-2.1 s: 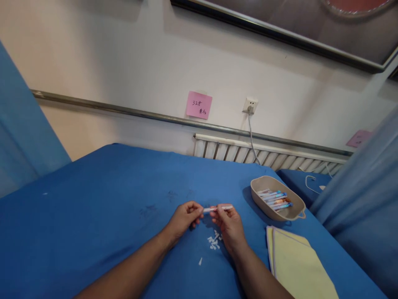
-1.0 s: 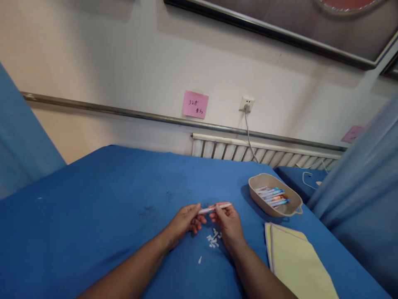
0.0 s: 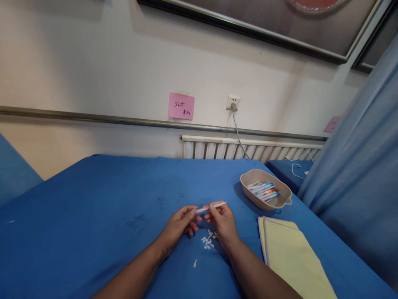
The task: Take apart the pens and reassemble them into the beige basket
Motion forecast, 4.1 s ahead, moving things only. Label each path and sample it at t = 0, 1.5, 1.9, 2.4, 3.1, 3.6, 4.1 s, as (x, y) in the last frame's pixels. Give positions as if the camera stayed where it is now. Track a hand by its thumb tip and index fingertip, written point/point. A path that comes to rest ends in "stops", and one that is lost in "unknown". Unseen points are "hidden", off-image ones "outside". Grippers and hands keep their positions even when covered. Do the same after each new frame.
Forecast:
white and pink pen: (210, 207) (201, 210) (240, 194) (266, 182) (268, 181) hidden hidden
right hand: (211, 204)/(210, 206) (205, 213)/(204, 215) (239, 186)/(238, 189) (265, 178)/(263, 180) (267, 174)/(266, 175) (259, 179)/(257, 180) (257, 182)/(257, 183)

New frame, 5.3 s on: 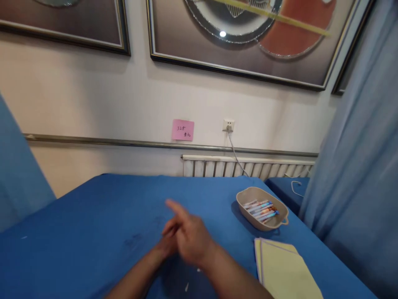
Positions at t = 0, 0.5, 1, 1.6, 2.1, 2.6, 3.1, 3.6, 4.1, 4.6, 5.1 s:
beige basket: (262, 208) (262, 208) (262, 208) (262, 208) (262, 208) (262, 208) (262, 208) (262, 208) (262, 208) (259, 204) (210, 197)
folded yellow cloth: (284, 272) (284, 272) (284, 272) (284, 272) (284, 272) (284, 272) (288, 286) outside (266, 273) stops
bunch of pastel pens: (261, 211) (261, 211) (261, 211) (261, 211) (261, 211) (261, 211) (261, 211) (261, 211) (261, 211) (257, 208) (209, 199)
right hand: (181, 232)/(170, 205) (235, 189)/(260, 170) (234, 189)/(251, 167) (233, 189)/(249, 167) (234, 192)/(255, 169) (237, 225)/(237, 206) outside/(280, 272) outside/(258, 295) (270, 217)/(268, 224) (266, 218)/(264, 219) (213, 215)/(212, 215)

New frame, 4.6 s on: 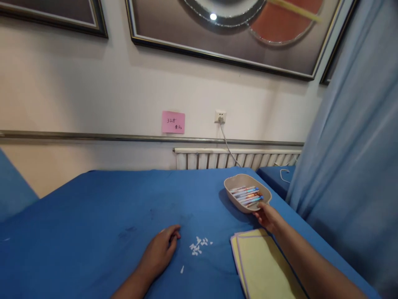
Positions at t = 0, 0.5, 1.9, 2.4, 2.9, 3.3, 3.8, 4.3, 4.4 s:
beige basket: (247, 193) (201, 189) (200, 193) (193, 191) (195, 195) (193, 184) (243, 183) (249, 186) (249, 186)
bunch of pastel pens: (246, 196) (201, 190) (186, 216) (185, 228) (187, 238) (195, 239) stops
left hand: (176, 236)/(182, 228) (183, 210)/(184, 207) (173, 212)/(175, 195) (169, 208)/(167, 192) (169, 207)/(166, 193) (174, 199)/(175, 196) (198, 189)/(196, 186) (197, 207)/(197, 208) (197, 212)/(197, 213)
right hand: (255, 205)/(253, 206) (205, 206)/(203, 206) (199, 228)/(194, 199) (185, 248)/(186, 213) (180, 241)/(185, 214) (208, 200)/(217, 192) (251, 194)/(261, 190) (258, 195)/(273, 195) (245, 192)/(253, 184)

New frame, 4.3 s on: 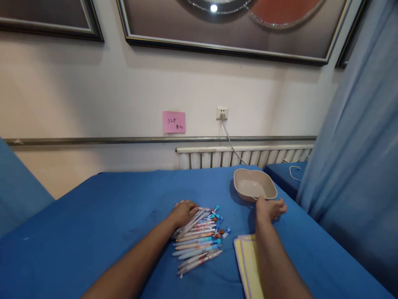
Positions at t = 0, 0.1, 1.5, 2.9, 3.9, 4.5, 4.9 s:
patterned white pen barrel: hidden hidden (197, 218) (194, 208) (195, 207) (204, 203) (200, 205)
translucent pen grip section: hidden hidden (188, 220) (185, 207) (182, 206) stops
left hand: (199, 209)/(200, 210) (199, 214)/(200, 215) (186, 222)/(189, 221) (184, 203)/(185, 203) (184, 205)/(186, 200) (181, 207)/(184, 207) (184, 207)/(187, 206)
right hand: (263, 196)/(280, 196) (249, 194)/(258, 185) (194, 205)/(194, 211) (192, 208)/(193, 210) (196, 208)/(195, 208) (202, 204)/(200, 204) (199, 206)/(193, 199)

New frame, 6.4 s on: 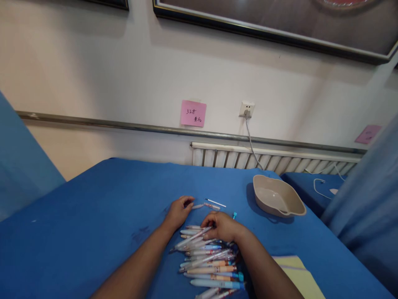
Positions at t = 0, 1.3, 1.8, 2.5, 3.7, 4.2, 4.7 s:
patterned white pen barrel: (208, 228) (212, 211) (212, 210) (212, 210) (218, 206) (223, 208) (214, 213)
translucent pen grip section: (193, 227) (201, 210) (202, 210) (201, 210) (201, 207) (199, 208) (198, 212)
left hand: (193, 204)/(195, 200) (204, 211)/(205, 207) (202, 208)/(205, 200) (202, 208)/(205, 201) (200, 206)/(202, 200) (198, 206)/(200, 200) (198, 216)/(197, 205)
right hand: (205, 236)/(203, 229) (212, 212)/(209, 211) (212, 212)/(210, 210) (212, 211)/(210, 210) (216, 208)/(215, 208) (222, 207)/(223, 207) (218, 217)/(217, 210)

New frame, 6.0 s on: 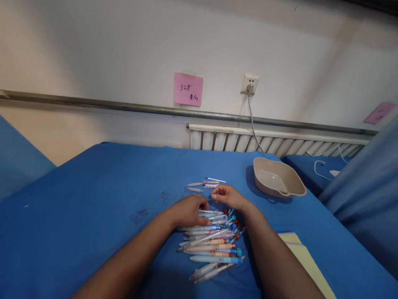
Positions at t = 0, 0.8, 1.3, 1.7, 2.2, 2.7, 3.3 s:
slim white pen with blue charm: (210, 212) (206, 206) (205, 195) (207, 191) (207, 190) (208, 187) (211, 189)
left hand: (209, 223)/(209, 212) (202, 209)/(203, 206) (202, 197)/(203, 194) (201, 190)/(201, 188) (197, 188)/(200, 185) (193, 189)/(195, 189) (198, 191)/(200, 191)
right hand: (212, 197)/(214, 197) (206, 204)/(208, 200) (207, 195)/(208, 196) (211, 192)/(212, 193) (214, 190)/(214, 191) (222, 187)/(223, 187) (217, 186)/(216, 187)

